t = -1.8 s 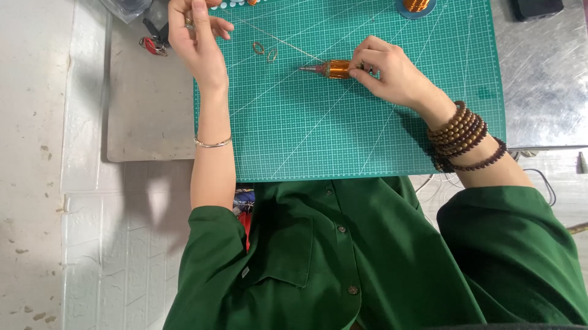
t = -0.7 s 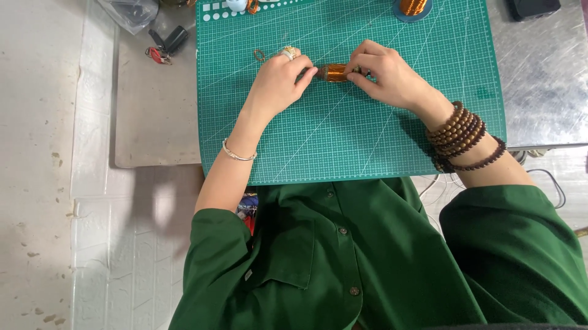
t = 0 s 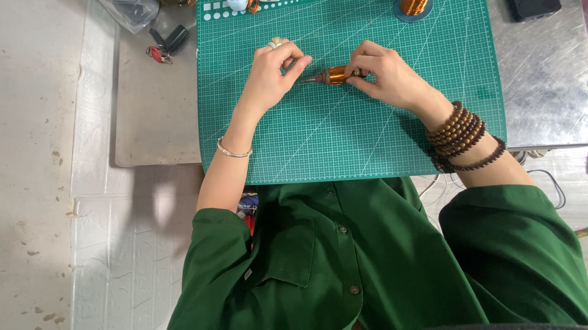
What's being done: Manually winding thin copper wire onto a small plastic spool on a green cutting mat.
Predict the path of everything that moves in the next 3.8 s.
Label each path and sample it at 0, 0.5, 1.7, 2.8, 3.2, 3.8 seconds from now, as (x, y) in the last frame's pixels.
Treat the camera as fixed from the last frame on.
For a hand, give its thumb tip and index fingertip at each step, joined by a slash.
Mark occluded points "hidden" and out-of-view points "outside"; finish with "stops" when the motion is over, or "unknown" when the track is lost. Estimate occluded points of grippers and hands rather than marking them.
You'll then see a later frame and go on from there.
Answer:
left hand: (310, 58)/(300, 71) (310, 56)/(301, 68) (296, 47)/(291, 56) (304, 96)/(277, 109) (309, 65)/(289, 81) (320, 76)/(304, 82)

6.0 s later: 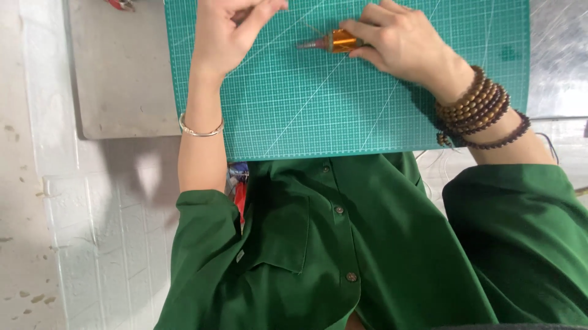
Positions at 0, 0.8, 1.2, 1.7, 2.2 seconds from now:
left hand: outside/(286, 6) outside outside (349, 21)/(373, 6) (342, 55)/(353, 43)
right hand: (350, 50)/(345, 24) (354, 52)/(346, 20) (341, 57)/(339, 12) (332, 44)/(330, 49) (347, 32)/(343, 47)

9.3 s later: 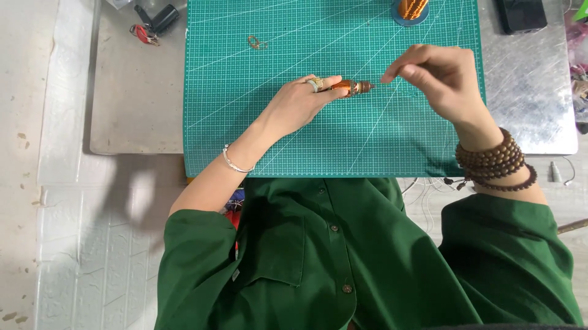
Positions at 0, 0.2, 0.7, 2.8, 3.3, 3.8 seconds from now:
left hand: (314, 99)/(348, 87) (314, 100)/(348, 90) (311, 100)/(347, 90) (332, 98)/(342, 77) (333, 101)/(342, 83) (332, 103)/(344, 85)
right hand: (401, 69)/(393, 77) (419, 44)/(405, 52) (453, 11)/(436, 36) unknown

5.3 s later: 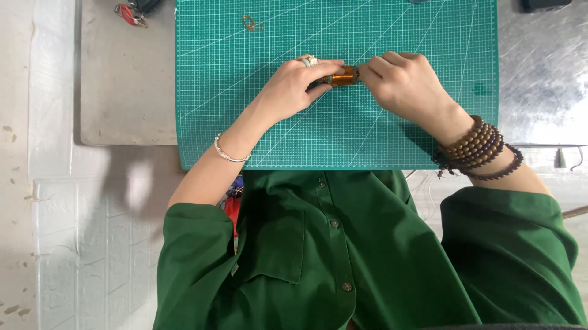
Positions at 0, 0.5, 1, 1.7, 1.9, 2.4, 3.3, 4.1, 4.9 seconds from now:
left hand: (330, 87)/(344, 69) (329, 89)/(342, 71) (329, 89)/(343, 70) (328, 89)/(342, 71) (329, 88)/(342, 71) (328, 89)/(341, 72) (329, 83)/(336, 63) (323, 76)/(319, 76) (301, 53)/(296, 56)
right hand: (370, 63)/(374, 77) (363, 67)/(369, 69) (366, 67)/(369, 70) (367, 69)/(369, 71) (366, 72)/(368, 73) (369, 74)/(373, 74) (361, 75)/(365, 71) (357, 74)/(360, 73) (373, 64)/(362, 53)

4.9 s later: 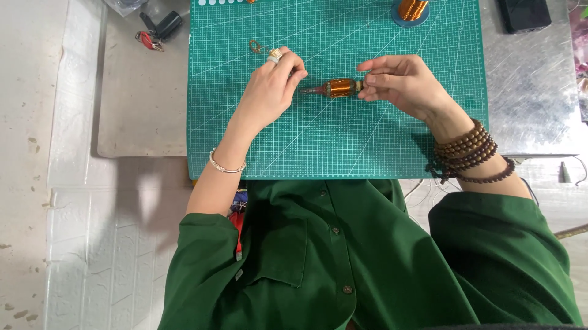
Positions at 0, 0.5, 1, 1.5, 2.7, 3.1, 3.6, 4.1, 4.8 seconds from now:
left hand: (303, 71)/(299, 74) (269, 44)/(267, 52) (243, 43)/(244, 49) (222, 82)/(223, 93) (329, 83)/(336, 68) (329, 83)/(318, 92) (319, 84)/(305, 94) (326, 87)/(310, 98) (329, 95)/(308, 98)
right hand: (368, 80)/(358, 71) (359, 89)/(348, 75) (353, 90)/(350, 76) (353, 92)/(349, 73) (356, 87)/(354, 76) (358, 85)/(359, 79) (353, 90)/(353, 82) (353, 92)/(356, 83) (355, 96)/(355, 83)

